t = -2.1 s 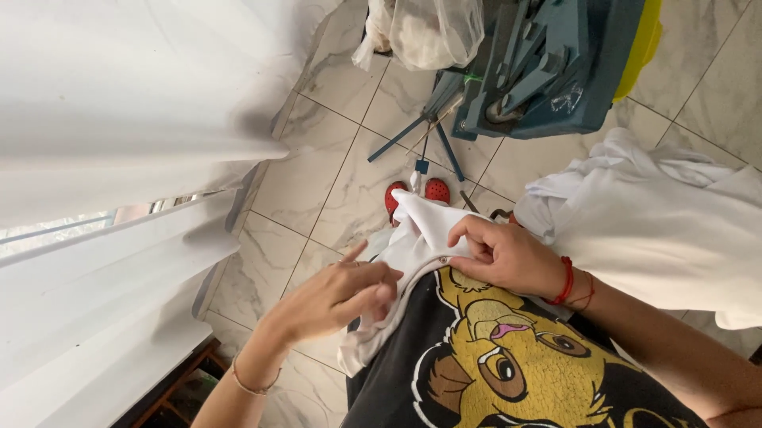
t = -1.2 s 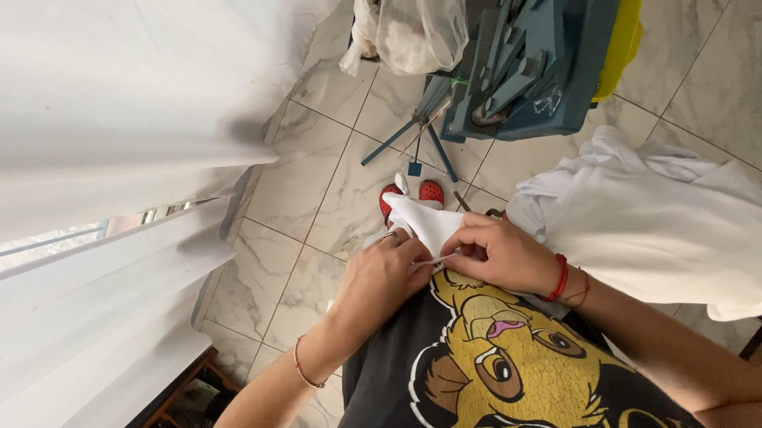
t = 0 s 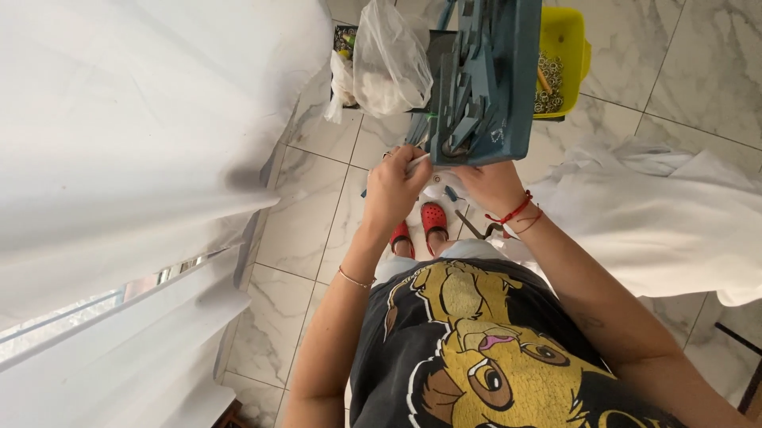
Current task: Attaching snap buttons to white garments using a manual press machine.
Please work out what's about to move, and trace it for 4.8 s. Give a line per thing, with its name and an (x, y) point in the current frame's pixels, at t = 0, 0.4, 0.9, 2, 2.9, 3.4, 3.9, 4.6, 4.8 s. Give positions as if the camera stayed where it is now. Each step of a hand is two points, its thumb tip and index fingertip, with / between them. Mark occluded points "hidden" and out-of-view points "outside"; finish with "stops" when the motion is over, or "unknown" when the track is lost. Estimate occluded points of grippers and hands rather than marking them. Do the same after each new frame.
white baby bodysuit with snaps: (438, 188) (432, 178) (436, 176) (489, 218) (475, 183) (482, 202) (483, 208) (473, 185) (472, 183)
left hand: (430, 164)/(426, 165) (426, 158)/(422, 162) (428, 160)/(426, 165) (483, 213)/(491, 203) (492, 203)/(485, 205) (486, 210)/(480, 202) (496, 216)/(477, 191) (485, 207)/(482, 201) (486, 203)/(477, 196)
right hand: (443, 152)/(442, 150) (443, 140)/(445, 145) (445, 144)/(452, 156) (496, 219)/(500, 215) (495, 189)/(487, 189) (500, 199)/(494, 193) (494, 197)/(487, 200) (491, 203)/(484, 206) (486, 206)/(480, 202)

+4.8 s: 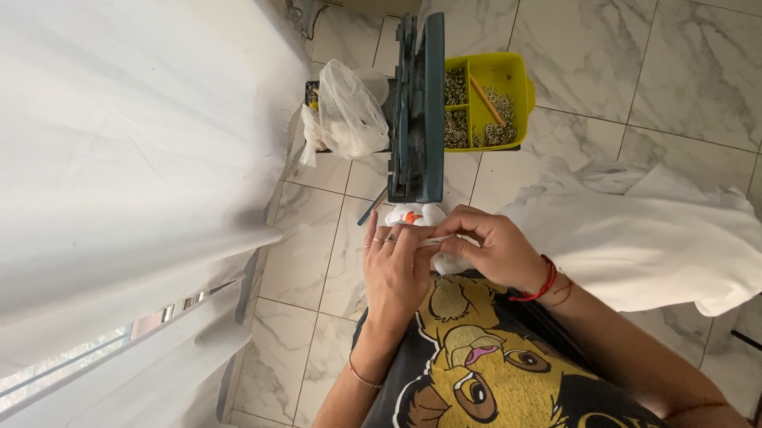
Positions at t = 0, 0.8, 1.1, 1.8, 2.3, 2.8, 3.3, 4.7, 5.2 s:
white baby bodysuit with snaps: (424, 222) (409, 236) (408, 242) (419, 238) (413, 243) (414, 246) (404, 245) (420, 266) (427, 261)
left hand: (438, 240)/(430, 233) (419, 258)/(410, 250) (414, 259)/(407, 249) (418, 259)/(411, 250) (413, 260)/(408, 252) (416, 262)/(413, 252) (404, 261)/(399, 252) (410, 287)/(395, 291) (414, 275)/(417, 262)
right hand: (438, 242)/(433, 239) (452, 74)/(455, 84) (428, 149)/(426, 153) (481, 123)/(480, 118) (482, 125)/(482, 120) (440, 157)/(442, 150) (401, 191)/(405, 178) (462, 242)/(458, 239) (466, 247)/(462, 245)

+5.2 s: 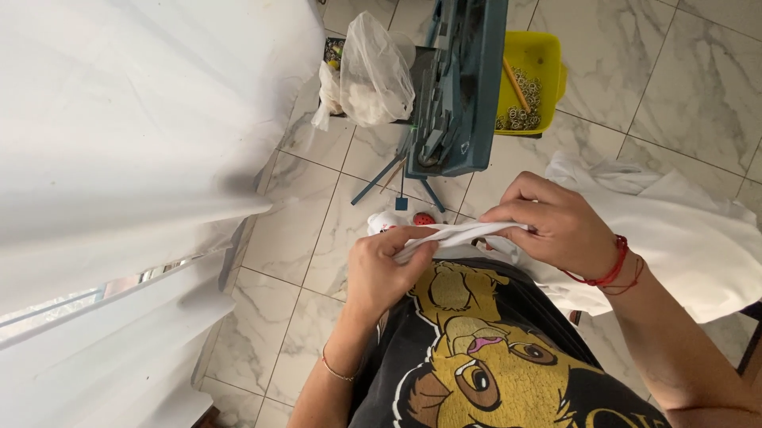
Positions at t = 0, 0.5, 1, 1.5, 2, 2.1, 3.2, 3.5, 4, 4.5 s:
white baby bodysuit with snaps: (446, 235) (436, 240) (427, 223) (421, 190) (415, 188) (418, 182) (429, 208) (464, 215) (501, 220) (501, 222)
left hand: (431, 248)/(435, 235) (433, 231)/(429, 228) (418, 217)/(414, 218) (404, 169)/(407, 176) (407, 170)/(401, 176) (406, 165)/(402, 172) (424, 205)/(420, 206) (462, 215)/(460, 211) (494, 224)/(497, 217) (488, 222)/(497, 217)
right hand: (489, 225)/(485, 222) (434, 229)/(439, 232) (430, 225)/(432, 214) (413, 162)/(418, 157) (417, 151)/(425, 145) (416, 150)/(425, 146) (431, 222)/(439, 207) (471, 221)/(473, 215) (507, 224)/(512, 218) (500, 225)/(510, 213)

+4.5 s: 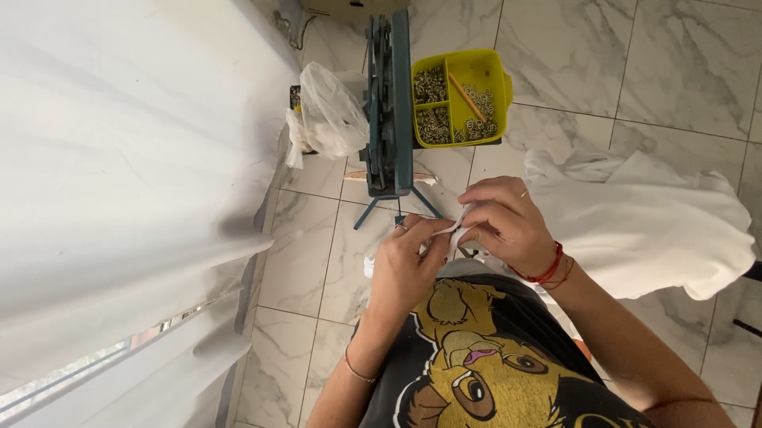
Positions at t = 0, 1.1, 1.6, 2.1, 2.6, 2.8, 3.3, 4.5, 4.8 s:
white baby bodysuit with snaps: (455, 232) (413, 223) (414, 232) (407, 238) (420, 232) (418, 234) (417, 235) (408, 245) (408, 247)
left hand: (443, 234)/(451, 227) (409, 241)/(408, 233) (411, 248)/(407, 239) (413, 248)/(407, 240) (413, 247)/(408, 241) (412, 248)/(406, 240) (411, 250)/(405, 242) (406, 255)/(404, 245) (403, 255)/(401, 246)
right hand: (453, 235)/(462, 222) (424, 77)/(430, 89) (407, 154)/(416, 169) (403, 201)/(423, 204) (472, 108)/(468, 112) (469, 121)/(471, 120) (468, 114)/(465, 111) (369, 193)/(376, 177) (387, 229)/(397, 206)

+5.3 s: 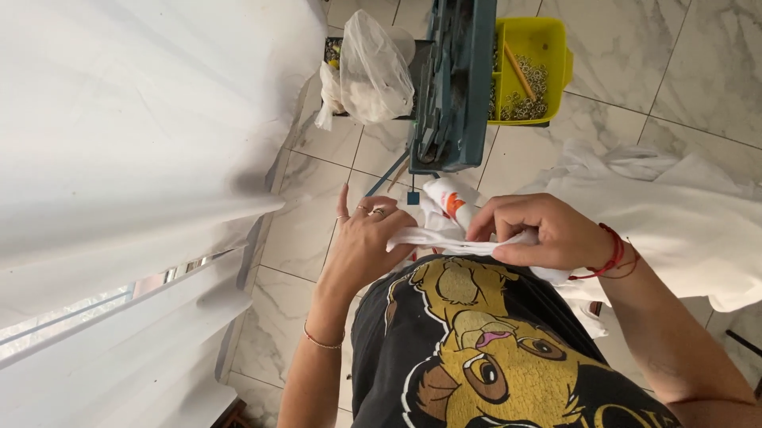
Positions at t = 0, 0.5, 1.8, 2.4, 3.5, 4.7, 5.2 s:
white baby bodysuit with snaps: (450, 240) (437, 256) (412, 264) (423, 239) (419, 186) (429, 191) (482, 249)
left hand: (416, 245)/(415, 227) (388, 247)/(390, 232) (403, 277)/(386, 257) (414, 233)/(415, 237) (414, 171)/(412, 172) (414, 169)/(413, 169) (484, 232)/(487, 230)
right hand: (488, 252)/(505, 255) (476, 273)/(485, 268) (425, 271)/(422, 266) (433, 234)/(433, 233) (421, 153)/(433, 164) (435, 166)/(438, 158) (498, 243)/(501, 241)

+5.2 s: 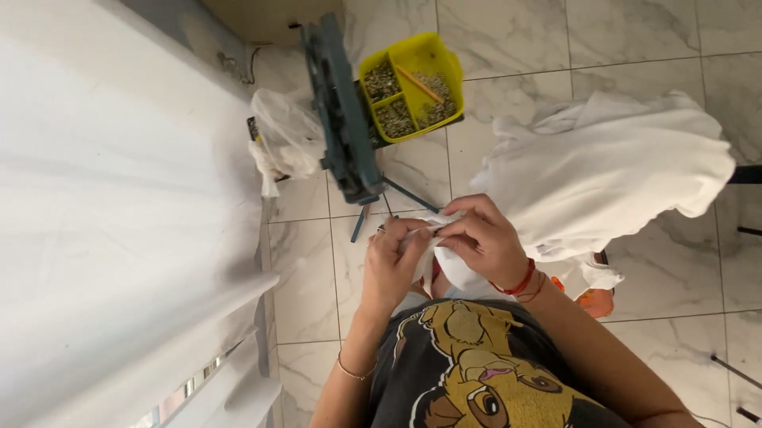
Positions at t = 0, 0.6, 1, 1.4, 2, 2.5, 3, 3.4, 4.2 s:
white baby bodysuit with snaps: (433, 247) (551, 278) (585, 289) (590, 279) (661, 180) (597, 176) stops
white bodysuit with orange bear print: (581, 276) (581, 276) (581, 276) (581, 276) (581, 276) (581, 276) (561, 287) (562, 286) (729, 346)
left hand: (424, 232)/(428, 229) (578, 260)/(571, 261) (638, 272)/(629, 267) (576, 280)/(572, 243) (569, 153)/(581, 129) (524, 213)/(534, 207) (569, 307)/(565, 304) (564, 311)/(558, 315) (655, 300)/(663, 292)
right hand: (441, 236)/(442, 234) (572, 256)/(571, 253) (621, 264)/(618, 263) (724, 285)/(726, 278) outside (649, 283)/(651, 271) (537, 323)/(537, 318) (549, 306)/(545, 308) outside

